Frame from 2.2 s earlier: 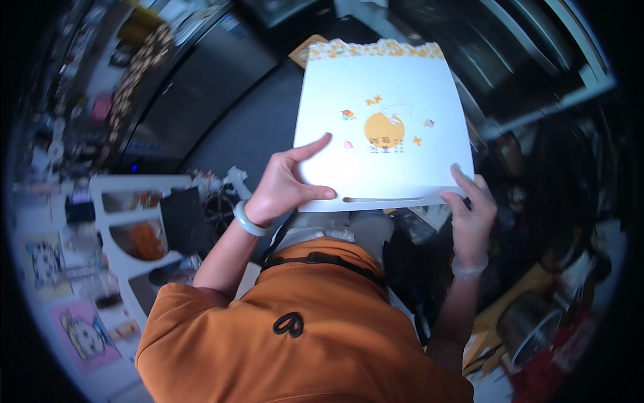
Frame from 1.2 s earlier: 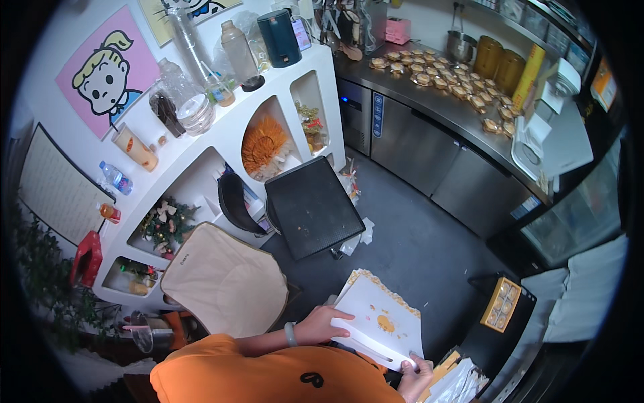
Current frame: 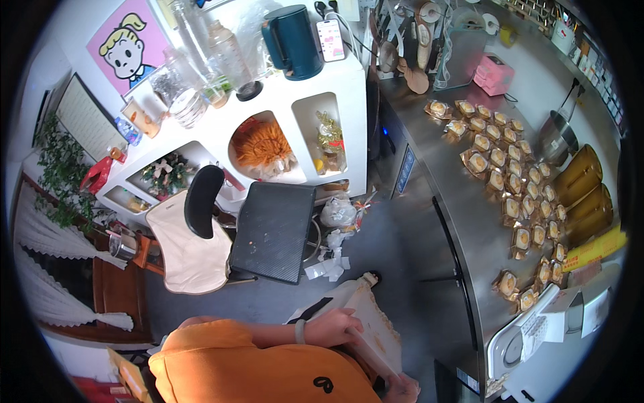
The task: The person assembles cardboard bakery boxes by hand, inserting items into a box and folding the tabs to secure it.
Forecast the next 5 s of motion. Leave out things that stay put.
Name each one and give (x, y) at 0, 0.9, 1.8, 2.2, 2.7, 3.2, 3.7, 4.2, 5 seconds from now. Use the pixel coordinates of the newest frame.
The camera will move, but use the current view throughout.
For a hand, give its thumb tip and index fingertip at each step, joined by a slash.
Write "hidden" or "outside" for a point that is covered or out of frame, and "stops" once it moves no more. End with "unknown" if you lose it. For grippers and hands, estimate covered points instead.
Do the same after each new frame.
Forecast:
white floral cardboard box sleeve: (368, 327) (461, 262) (459, 360) (453, 385) (450, 381) (465, 371) (483, 363) (465, 388) outside
left hand: (355, 341)/(360, 331) (421, 252)/(452, 219) (459, 323)/(474, 305) (471, 344)/(479, 334) (463, 357)/(480, 343) (457, 350)/(470, 349) (490, 298)/(504, 295) (485, 300)/(493, 298) (475, 393)/(483, 391)
right hand: (388, 379)/(395, 373) (478, 293)/(495, 270) outside outside (465, 399)/(477, 384) (471, 344)/(479, 349) outside outside outside

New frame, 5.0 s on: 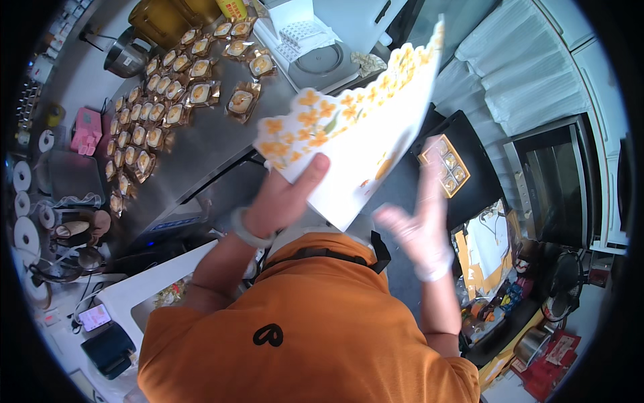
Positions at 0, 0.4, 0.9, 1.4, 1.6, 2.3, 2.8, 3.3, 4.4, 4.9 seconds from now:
white floral cardboard box sleeve: (357, 136) (354, 185) (365, 207) (361, 215) (364, 218) (347, 227) (344, 227) (336, 219) (449, 229) (482, 256)
left hand: (326, 163)/(332, 137) (283, 171)/(298, 161) (307, 200)/(308, 201) (311, 230)/(307, 208) (308, 241)/(308, 218) (291, 272)/(290, 267) (302, 246)/(295, 222) (304, 264)/(315, 233) (426, 204)/(438, 178) (472, 203)/(466, 202)
right hand: (372, 217)/(434, 143) (426, 193)/(424, 183) (430, 238)/(422, 238) (419, 265)/(416, 261) (422, 267)/(421, 258) (406, 295)/(410, 289) (407, 269)/(416, 252) (367, 277)/(368, 249) (498, 299)/(512, 282) (500, 299)/(493, 255)

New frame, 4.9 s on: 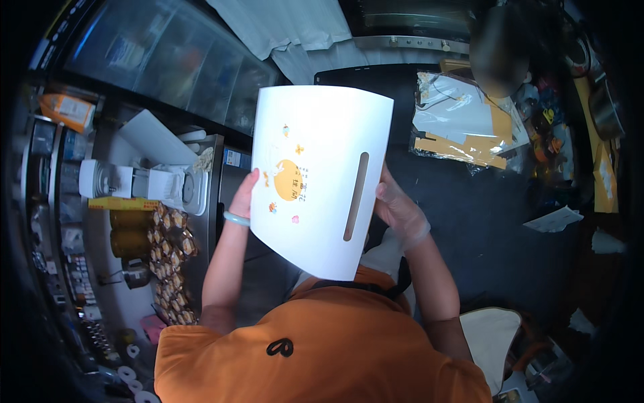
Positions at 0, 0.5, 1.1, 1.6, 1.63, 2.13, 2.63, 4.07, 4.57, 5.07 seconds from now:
white floral cardboard box sleeve: (317, 179) (330, 127) (383, 103) (471, 101) (473, 104) (475, 110) (474, 101) (480, 107) (573, 140) (623, 182)
left hand: (254, 170)/(278, 163) (299, 124)/(325, 126) (349, 103)/(358, 115) (412, 106)/(402, 112) (410, 111)/(401, 118) (366, 166)/(360, 175) (343, 190)/(337, 193) (365, 179)/(362, 179) (418, 147)/(416, 145) (404, 179)/(399, 177)
right hand: (374, 186)/(364, 149) (361, 108)/(367, 95) (400, 102)/(415, 99) (491, 115)/(490, 115) (492, 117)/(492, 118) (487, 124)/(500, 116) (445, 150)/(448, 150) (494, 152)/(497, 138) (577, 207)/(579, 206) unknown

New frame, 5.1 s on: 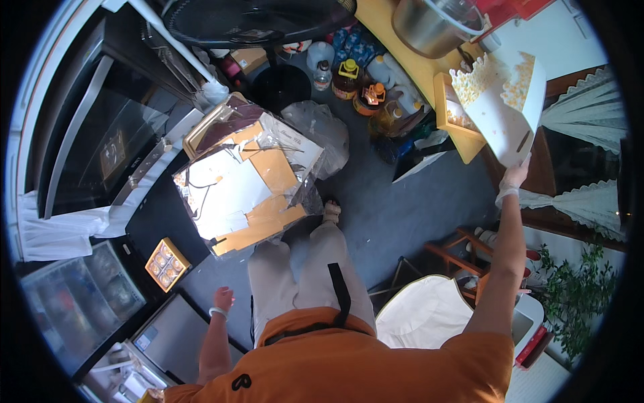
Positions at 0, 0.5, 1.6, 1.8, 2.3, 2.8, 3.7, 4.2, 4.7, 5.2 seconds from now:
white floral cardboard box sleeve: (505, 109) (486, 103) (502, 103) (519, 101) (487, 86) (467, 76) (467, 76) hidden hidden hidden
left hand: (232, 289)/(229, 285) (258, 270)/(255, 266) (271, 270)/(267, 266) (264, 266)/(259, 262) (272, 257)/(265, 253) (300, 188)/(276, 178) (263, 188)/(261, 190) (230, 207)/(230, 208) (207, 239)/(206, 238) (318, 236)/(296, 212)
right hand: (519, 160)/(528, 151) (507, 152)/(518, 140) (527, 141)/(528, 137) (528, 137)/(528, 133) (498, 129)/(502, 125) (323, 175)/(323, 158) (270, 173)/(266, 169) (277, 141)/(270, 142) (258, 169)/(252, 167) (288, 148)/(283, 150)

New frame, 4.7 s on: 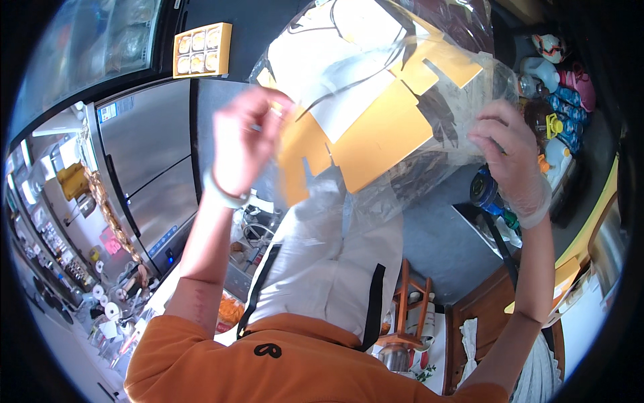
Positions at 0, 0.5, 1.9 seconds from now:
left hand: (288, 110)/(288, 108) (385, 209)/(400, 168) (328, 170)/(327, 172)
right hand: (477, 139)/(477, 129) (483, 125)/(477, 119) (452, 107)/(459, 107)

